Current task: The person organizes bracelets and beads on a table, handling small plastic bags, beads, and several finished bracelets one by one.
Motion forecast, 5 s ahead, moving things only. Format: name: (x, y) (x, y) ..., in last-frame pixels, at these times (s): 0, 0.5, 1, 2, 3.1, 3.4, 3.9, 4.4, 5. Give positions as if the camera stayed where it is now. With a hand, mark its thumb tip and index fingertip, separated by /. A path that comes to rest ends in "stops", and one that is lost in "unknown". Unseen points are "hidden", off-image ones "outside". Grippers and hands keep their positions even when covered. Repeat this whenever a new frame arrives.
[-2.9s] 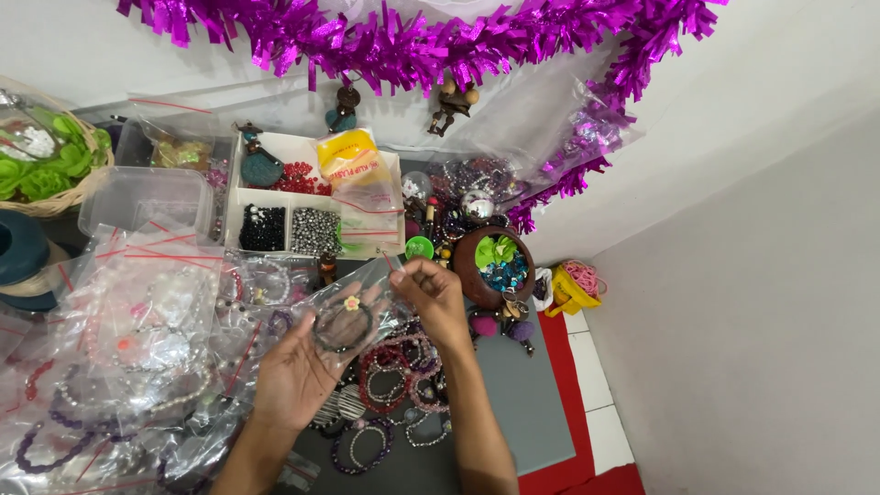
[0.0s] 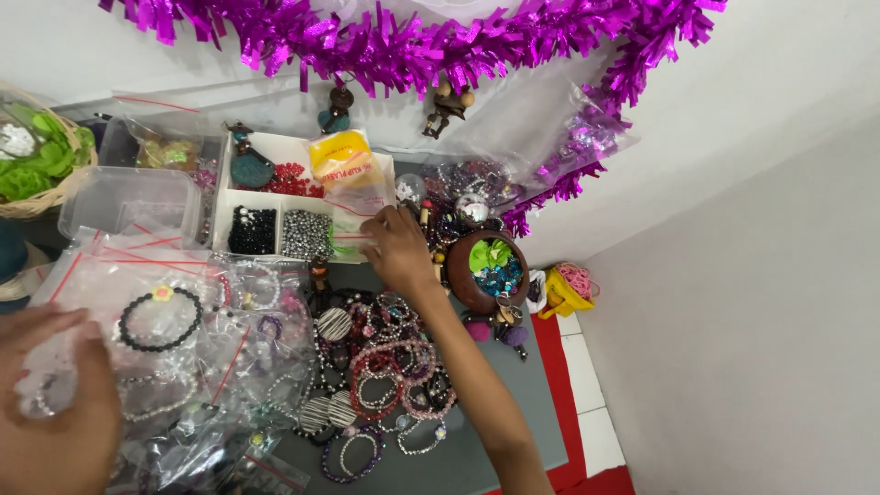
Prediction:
clear zip bag with red line: (352, 239) (359, 241) (406, 228) (341, 353) (322, 361) (316, 366) stops
clear zip bag with red line: hidden hidden (364, 238) (364, 238) (364, 238) (364, 238) (355, 229) (355, 200) (354, 202)
left hand: (89, 333)/(82, 314) (211, 349)/(207, 335) (261, 374)/(265, 350) (327, 382)/(333, 365) (345, 388)/(316, 318) (341, 389)/(317, 321) (337, 387)/(313, 316) stops
right hand: (363, 249)/(367, 231) (372, 236)/(382, 237) (415, 234)/(413, 231) (333, 383)/(339, 381) (350, 347)/(357, 328) (386, 251)/(393, 227) (373, 232)/(384, 213) (379, 209)/(383, 202) (375, 210)/(372, 194)

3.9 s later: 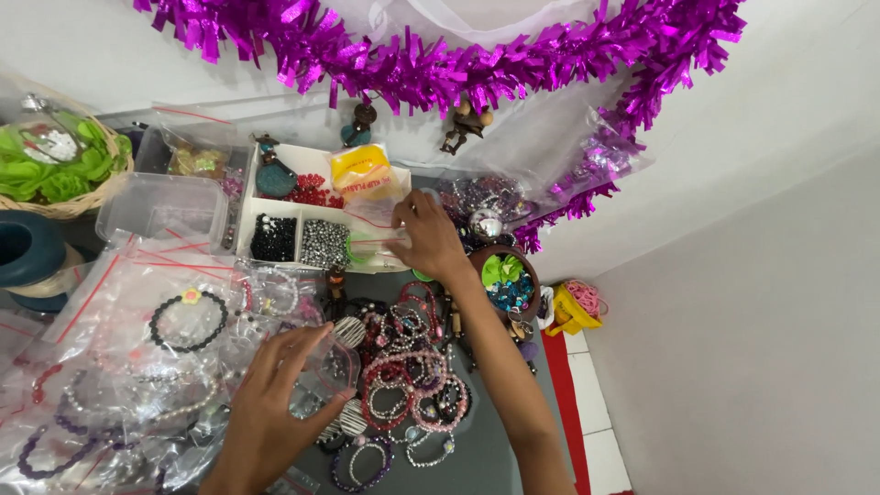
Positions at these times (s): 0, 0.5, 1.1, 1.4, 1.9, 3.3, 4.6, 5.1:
yellow-topped pack of zip bags: (366, 179) (365, 180) (364, 179) (369, 184) (378, 197) stops
clear zip bag with red line: (371, 241) (373, 212) (371, 214) (379, 202) (397, 244) stops
right hand: (387, 244)/(399, 225) (394, 222)/(399, 215) (390, 223)/(388, 207) (404, 204)/(398, 187) (411, 263)/(417, 241) (424, 311)/(411, 280) (406, 319)/(408, 284) (415, 319)/(423, 273)

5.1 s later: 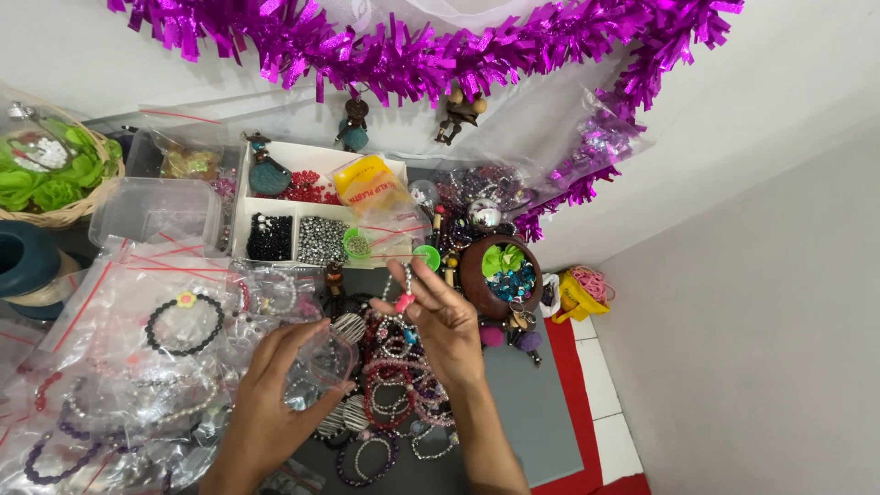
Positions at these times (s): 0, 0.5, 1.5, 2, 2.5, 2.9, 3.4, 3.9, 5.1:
clear zip bag with red line: (325, 362) (328, 364) (352, 347) (344, 340) (360, 290) (354, 292) (358, 288) (367, 299) (379, 292)
silver bead bracelet with pink charm: (400, 289) (395, 273) (386, 262) (386, 243) (406, 256) (384, 287) (369, 286) (370, 304) (387, 298)
left hand: (347, 386)/(326, 321) (350, 390)/(329, 324) (378, 373)/(356, 310) (370, 359)/(351, 301) (377, 317)/(361, 254) (370, 324)/(366, 254) (370, 321)/(366, 253) (382, 333)/(385, 263) (352, 278)/(362, 258)
right hand: (410, 310)/(416, 263) (402, 301)/(426, 233) (405, 284)/(397, 231) (398, 260)/(398, 215) (429, 261)/(417, 224) (409, 286)/(391, 262) (392, 289)/(390, 257) (380, 293)/(383, 274) (401, 289)/(403, 263)

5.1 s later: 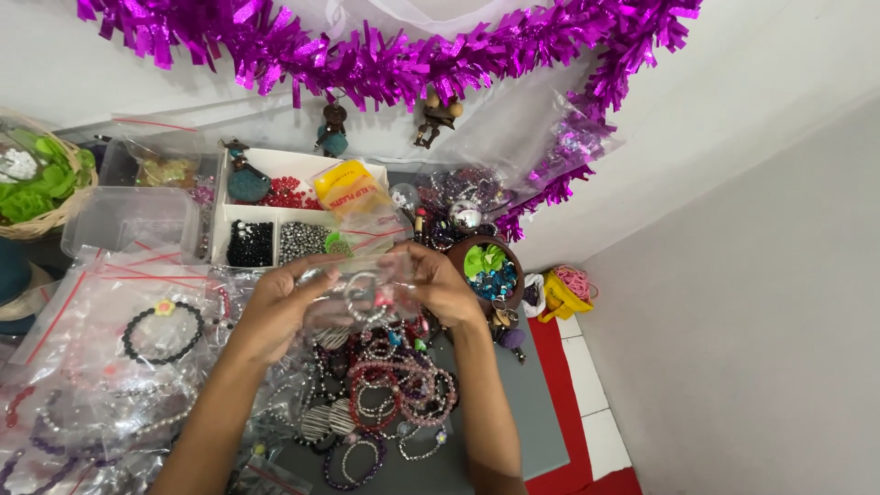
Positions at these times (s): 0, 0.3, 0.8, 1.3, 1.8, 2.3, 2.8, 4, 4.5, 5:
clear zip bag with red line: (360, 292) (361, 286) (364, 275) (347, 256) (344, 247) (343, 252) (341, 252) (358, 267) (368, 272) (370, 274)
silver bead bracelet with pink charm: (369, 297) (355, 293) (354, 287) (338, 267) (333, 264) (335, 267) (332, 266) (349, 278) (359, 284) (361, 287)
left hand: (333, 279)/(342, 259) (326, 276)/(334, 241) (334, 293)/(335, 244) (324, 277)/(320, 240) (321, 276)/(314, 229) (320, 281)/(318, 234) (313, 278)/(312, 232) (333, 288)/(334, 239) (344, 294)/(344, 246) (345, 299)/(344, 249)
right hand: (382, 288)/(384, 262) (387, 277)/(389, 265) (380, 278)/(384, 268) (408, 249)/(386, 254) (400, 262)/(397, 258) (398, 254)/(396, 254) (398, 261)/(397, 261) (404, 241)/(400, 245) (407, 237)/(406, 240) (412, 237)/(411, 243)

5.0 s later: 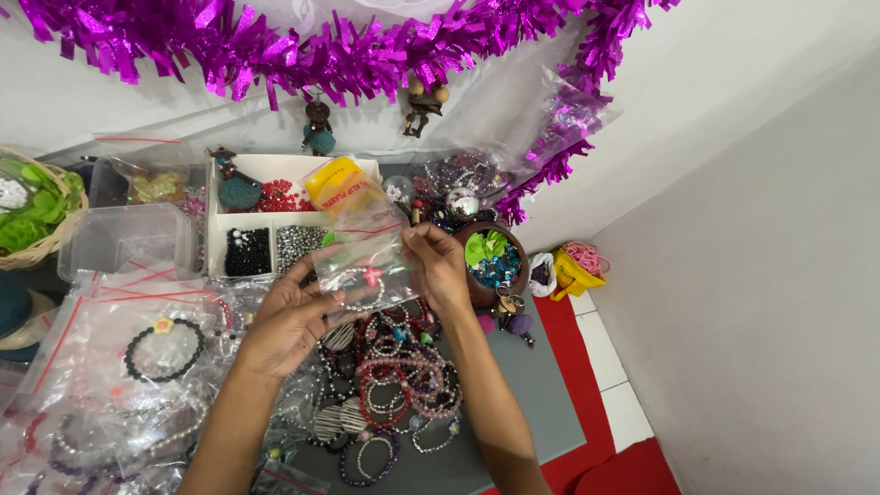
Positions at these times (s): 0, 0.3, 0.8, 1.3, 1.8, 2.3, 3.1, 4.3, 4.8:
clear zip bag with red line: (366, 274) (362, 271) (345, 251) (349, 257) (364, 306) (360, 313) (339, 301) (262, 332) (183, 352)
silver bead bracelet with pink charm: (357, 287) (354, 284) (331, 266) (343, 283) hidden hidden hidden hidden hidden
left hand: (341, 302)/(337, 251) (333, 294)/(327, 246) (312, 275)/(293, 231) (295, 264)/(284, 238) (346, 301)/(348, 292) (353, 308)/(354, 298) (297, 296)/(301, 288) (272, 324)/(267, 296) unknown
right hand: (406, 232)/(405, 239) (410, 230)/(402, 238) (402, 235)/(391, 248) (396, 270)/(398, 270) (376, 315)/(382, 299) (361, 305)/(363, 289) (373, 290)/(368, 289) (395, 251)/(400, 231) (415, 235)/(424, 210)

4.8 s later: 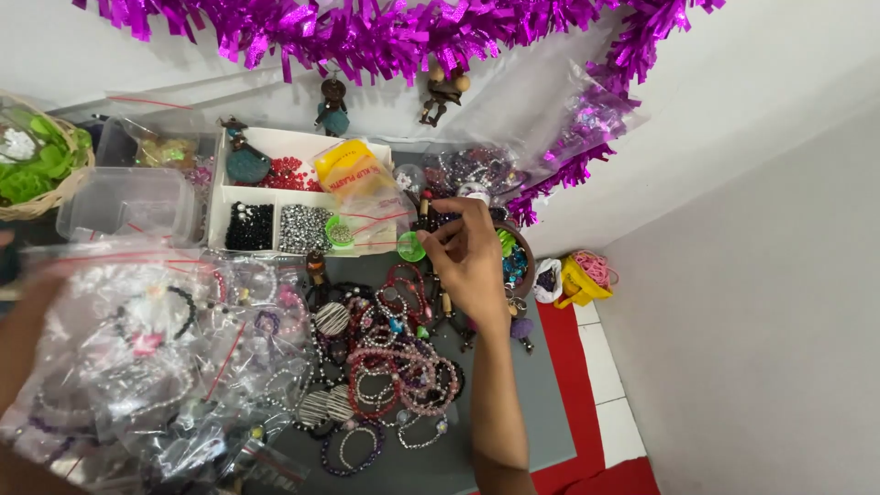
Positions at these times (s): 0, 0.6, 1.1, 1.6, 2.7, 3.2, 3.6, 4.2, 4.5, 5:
clear zip bag with red line: (174, 332) (124, 339) stops
clear zip bag with red line: (373, 221) (370, 226) (356, 224) (383, 278) (335, 307) (340, 295) (335, 297) (310, 290) (314, 296) (290, 293)
pink bead bracelet: (393, 362) (393, 362) (393, 362) (393, 362) (393, 362) (393, 362) (393, 362) (376, 348) (372, 333) (381, 354)
right hand: (424, 232)/(436, 207) (396, 254)/(394, 240) (410, 252)/(405, 242) (361, 314)/(367, 311) (351, 304)/(341, 293) (369, 291)/(374, 288) (365, 290)/(369, 282) (365, 308)/(362, 301) (376, 300)/(369, 287) (392, 332)/(380, 331)

